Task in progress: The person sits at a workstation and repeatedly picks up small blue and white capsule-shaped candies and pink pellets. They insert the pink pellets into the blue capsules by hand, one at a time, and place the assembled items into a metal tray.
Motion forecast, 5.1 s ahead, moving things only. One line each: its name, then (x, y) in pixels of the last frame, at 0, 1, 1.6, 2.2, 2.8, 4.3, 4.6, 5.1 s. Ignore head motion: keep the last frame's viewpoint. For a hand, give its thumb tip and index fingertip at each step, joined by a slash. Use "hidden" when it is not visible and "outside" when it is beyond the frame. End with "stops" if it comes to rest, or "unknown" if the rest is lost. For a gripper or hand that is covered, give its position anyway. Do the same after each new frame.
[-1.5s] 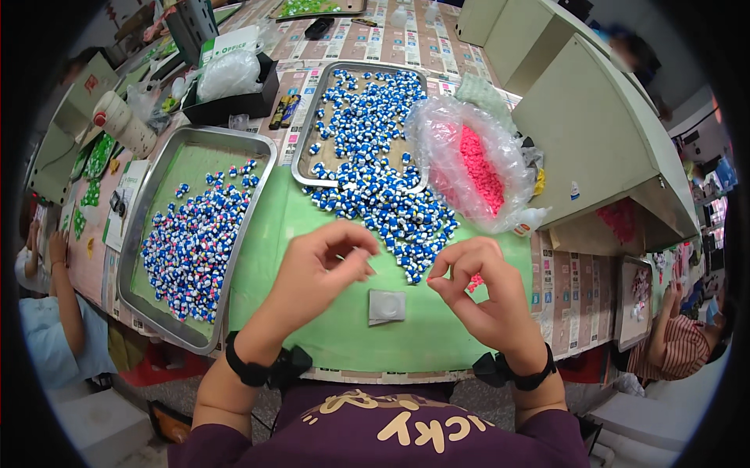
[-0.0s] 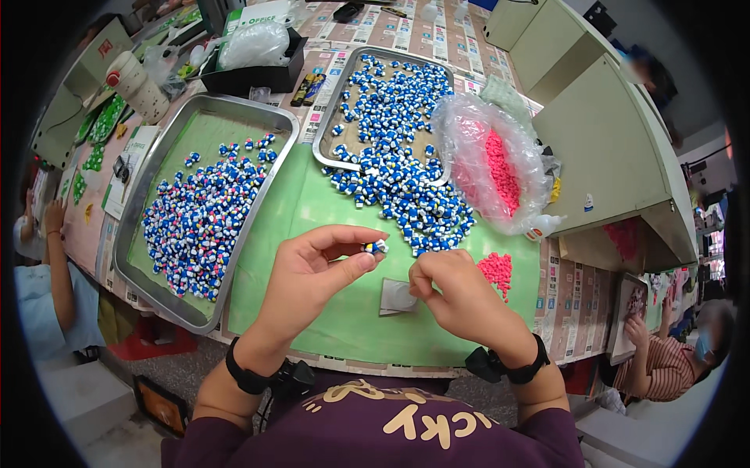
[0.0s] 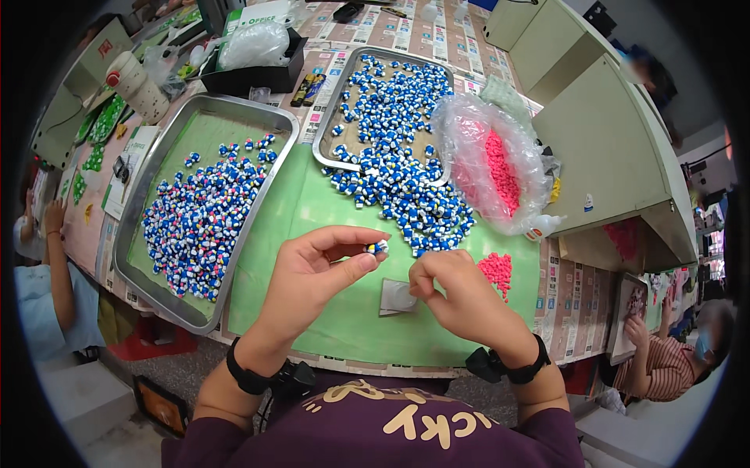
blue and white capsule: (377, 247) (417, 271) hidden hidden hidden hidden hidden hidden
blue and white capsule: hidden (383, 246) (383, 246) (378, 250) hidden (374, 244) (411, 237) (422, 248)
small pink pellet: hidden hidden hidden hidden (436, 279) hidden (425, 257) hidden
left hand: (371, 260)/(376, 235) (398, 280)/(394, 263) (184, 223)/(175, 215) (378, 259)/(373, 245) (423, 273)/(436, 271) (371, 256)/(380, 232) (399, 254)/(400, 229) (412, 272)/(409, 253)
right hand: (426, 290)/(433, 287) (432, 269)/(475, 262) (479, 270)/(480, 272) (472, 272)/(471, 274) (439, 284)/(463, 290) (435, 289)/(434, 290) (432, 263)/(462, 273) (419, 261)/(455, 258)

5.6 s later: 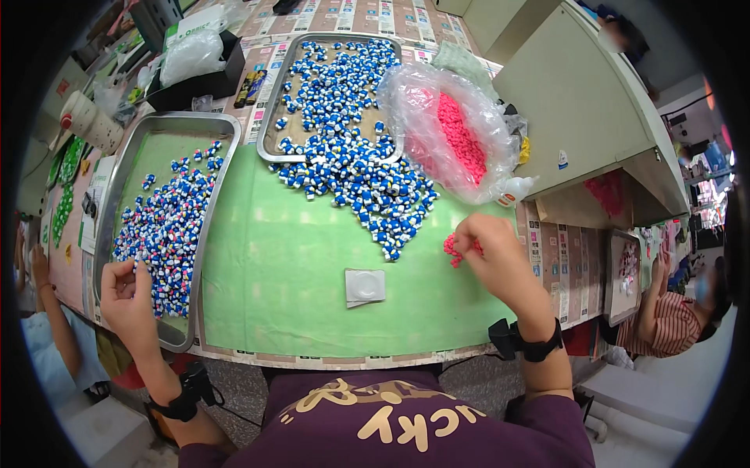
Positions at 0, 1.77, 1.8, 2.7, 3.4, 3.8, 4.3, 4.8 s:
blue and white capsule: hidden (352, 269) (350, 268) (283, 236) (364, 225) (367, 237) (150, 259) hidden
small pink pellet: hidden (381, 274) (381, 274) hidden (372, 233) hidden hidden hidden
left hand: (139, 265)/(133, 262) (377, 276)/(383, 275) (375, 274)/(382, 273) (277, 249)/(281, 217) (354, 245)/(350, 216) (364, 260)/(358, 240) (155, 260)/(146, 250) (287, 205)/(287, 189)
right hand: (465, 244)/(468, 242) (398, 267)/(404, 282) (396, 269)/(406, 281) (393, 277)/(382, 279) (378, 232)/(418, 245) (372, 246)/(413, 248) (468, 260)/(470, 256) (458, 260)/(458, 263)

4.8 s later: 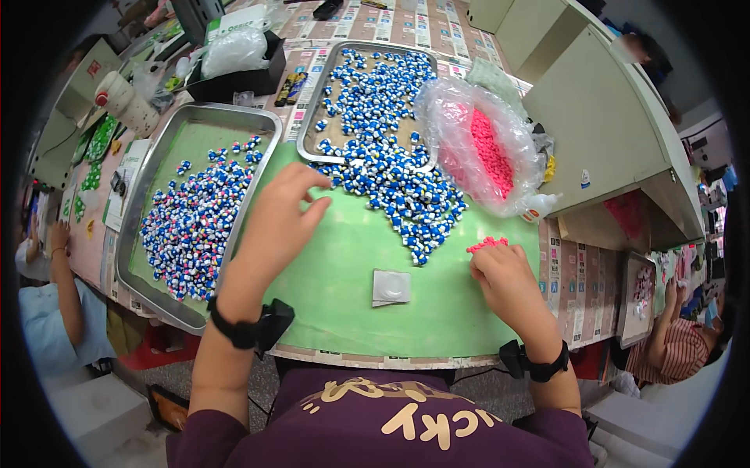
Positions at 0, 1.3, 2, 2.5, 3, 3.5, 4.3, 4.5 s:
blue and white capsule: hidden hidden (354, 246) (396, 236) (402, 255) (169, 241) hidden hidden
small pink pellet: hidden (407, 269) (405, 258) (404, 249) hidden hidden hidden hidden
left hand: (324, 202)/(326, 187) (400, 261)/(410, 262) (349, 252)/(355, 233) (389, 256)/(378, 229) (390, 272)/(387, 262) (175, 241)/(169, 234) (326, 194)/(322, 183) (321, 201)/(318, 194)
right hand: (483, 270)/(482, 273) (416, 277)/(427, 279) (421, 284)/(416, 285) (411, 254)/(446, 263) (405, 266)/(442, 252) (493, 278)/(495, 275) (471, 282)/(475, 273) (473, 278)/(476, 270)

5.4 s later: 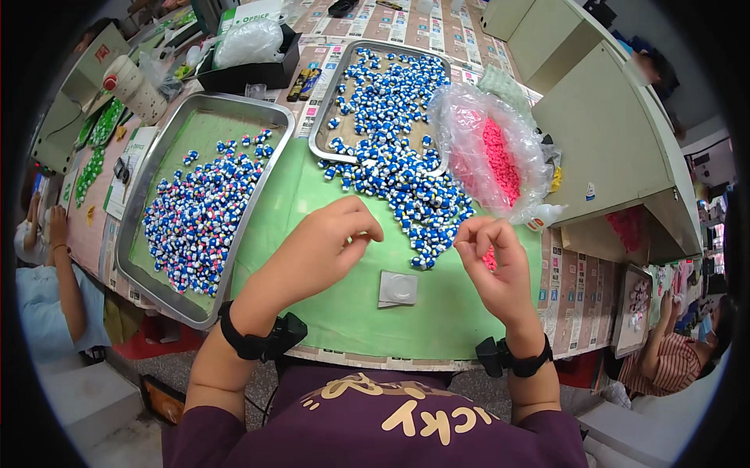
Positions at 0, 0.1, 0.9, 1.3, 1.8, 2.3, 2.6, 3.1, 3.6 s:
blue and white capsule: hidden hidden hidden hidden hidden (328, 230) (371, 227) (405, 237) (279, 223)
small pink pellet: hidden hidden (459, 271) (423, 268) (419, 263) (414, 265) (411, 267) hidden hidden
left hand: (363, 238)/(371, 236) (380, 246)/(386, 243) (405, 249)/(417, 244) (413, 261)/(422, 265) (393, 251)/(407, 233) (331, 245)/(337, 216) (369, 243)/(366, 209) (405, 256)/(398, 229) (278, 231)/(273, 225)
right hand: (459, 249)/(476, 252) (459, 255)/(471, 256) (462, 265)/(487, 267) (432, 272)/(456, 281) (435, 272)/(438, 270) (430, 283)/(420, 284) (424, 269)/(440, 271) (418, 244)/(450, 253) (485, 233)/(509, 231)

